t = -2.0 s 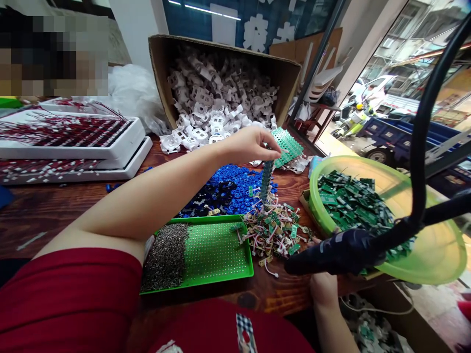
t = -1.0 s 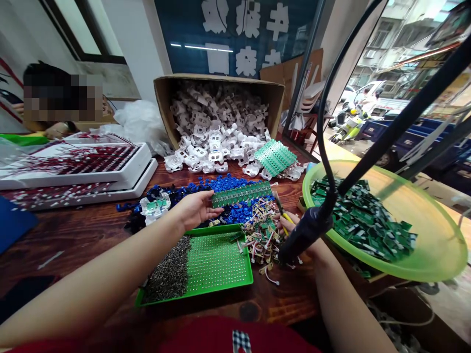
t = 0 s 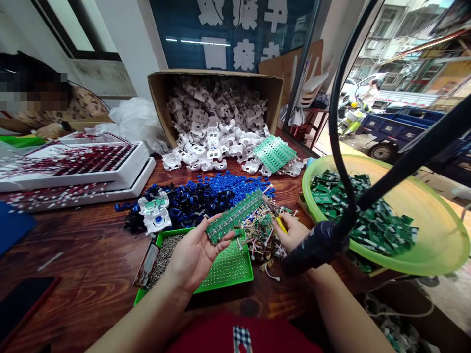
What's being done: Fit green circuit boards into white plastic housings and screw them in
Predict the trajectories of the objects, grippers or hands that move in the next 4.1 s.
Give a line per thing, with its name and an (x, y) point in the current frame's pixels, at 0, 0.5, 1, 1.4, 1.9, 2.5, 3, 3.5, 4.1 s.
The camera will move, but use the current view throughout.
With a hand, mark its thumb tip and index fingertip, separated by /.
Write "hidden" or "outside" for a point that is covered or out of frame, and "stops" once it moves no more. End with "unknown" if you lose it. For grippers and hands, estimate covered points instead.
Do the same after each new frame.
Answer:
green circuit board strip: (235, 217) (235, 217) (242, 217) (242, 218) (246, 218) (246, 221) (246, 221) (249, 220) (250, 221)
yellow-handled cutting pliers: (277, 219) (290, 223) (284, 221) (283, 225) (289, 225) (287, 226) (289, 223) (286, 227) (292, 229)
left hand: (209, 221)/(220, 216) (212, 223)/(214, 220) (217, 221)/(221, 219) (221, 223)/(224, 221) (225, 222)/(228, 220) (224, 222)/(228, 223) (229, 222)/(235, 221) (230, 221)/(236, 220) (235, 222)/(244, 219)
right hand: (272, 222)/(274, 223) (286, 219)/(283, 214) (281, 231)/(278, 233) (281, 221)/(279, 221) (286, 222)/(283, 219) (279, 232)/(281, 233) (285, 223)/(286, 216) (280, 236)/(280, 233) (282, 232)/(284, 228)

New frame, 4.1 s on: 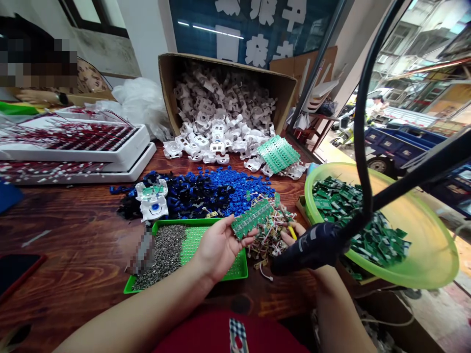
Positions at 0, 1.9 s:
yellow-handled cutting pliers: (291, 230) (301, 230)
right hand: (281, 233)/(282, 229) (292, 229)/(289, 224)

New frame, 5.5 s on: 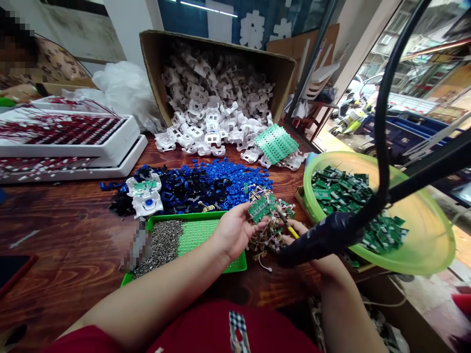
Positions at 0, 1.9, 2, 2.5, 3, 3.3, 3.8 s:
green circuit board strip: (261, 207) (265, 198) (264, 198) (264, 201) (262, 200) (262, 199) (259, 194)
yellow-handled cutting pliers: (290, 227) (318, 238) (294, 218) (293, 220) (298, 244) (292, 235) (283, 221)
left hand: (252, 205)/(260, 204) (259, 190)/(264, 192) (258, 190)/(262, 192) (272, 214)/(270, 199) (268, 216)/(259, 187) (267, 211)/(259, 193) (267, 203)/(261, 196)
right hand: (283, 237)/(280, 222) (306, 211)/(286, 214) (306, 210)/(285, 214) (303, 213)/(287, 216) (304, 219)/(289, 224) (294, 221)/(283, 214) (275, 227)/(271, 222)

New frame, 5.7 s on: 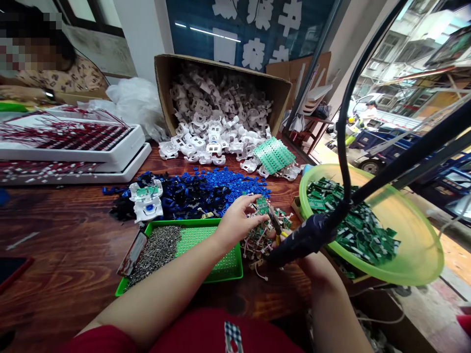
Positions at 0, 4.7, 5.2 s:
left hand: (267, 218)/(262, 196) (210, 251)/(212, 236) (209, 257)/(212, 240)

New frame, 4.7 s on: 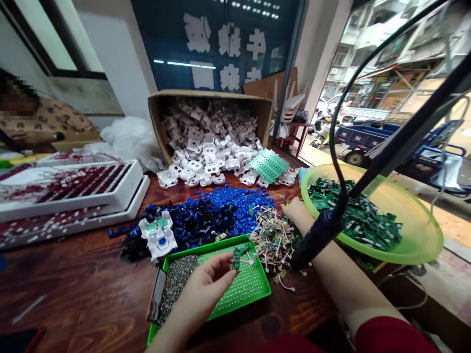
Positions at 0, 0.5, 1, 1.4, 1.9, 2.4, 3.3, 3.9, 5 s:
small green circuit board: (236, 259) (235, 262) (239, 248) (255, 225) (253, 229) (260, 231) (257, 231) (272, 217) hidden
left hand: (239, 271)/(235, 256) (241, 277)/(237, 260) (242, 254)/(241, 239) (251, 239)/(256, 226) (249, 237)/(250, 225) (252, 243)/(259, 229) (248, 241)/(257, 230) (249, 243)/(246, 218) unknown
right hand: (281, 200)/(284, 198) (278, 193)/(282, 191) (261, 214)/(260, 211) (262, 231)/(254, 220) (264, 234)/(263, 227) (266, 236)/(265, 231) unknown

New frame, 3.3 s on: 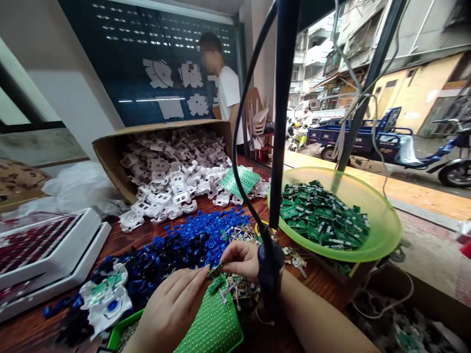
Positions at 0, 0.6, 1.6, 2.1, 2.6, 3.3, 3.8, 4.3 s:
small green circuit board: (215, 271) (236, 246) hidden hidden outside (173, 300) (161, 315) (171, 307)
small black plastic part: hidden hidden hidden hidden outside (127, 350) outside outside
left hand: (206, 285)/(212, 270) (206, 288)/(201, 258) unknown

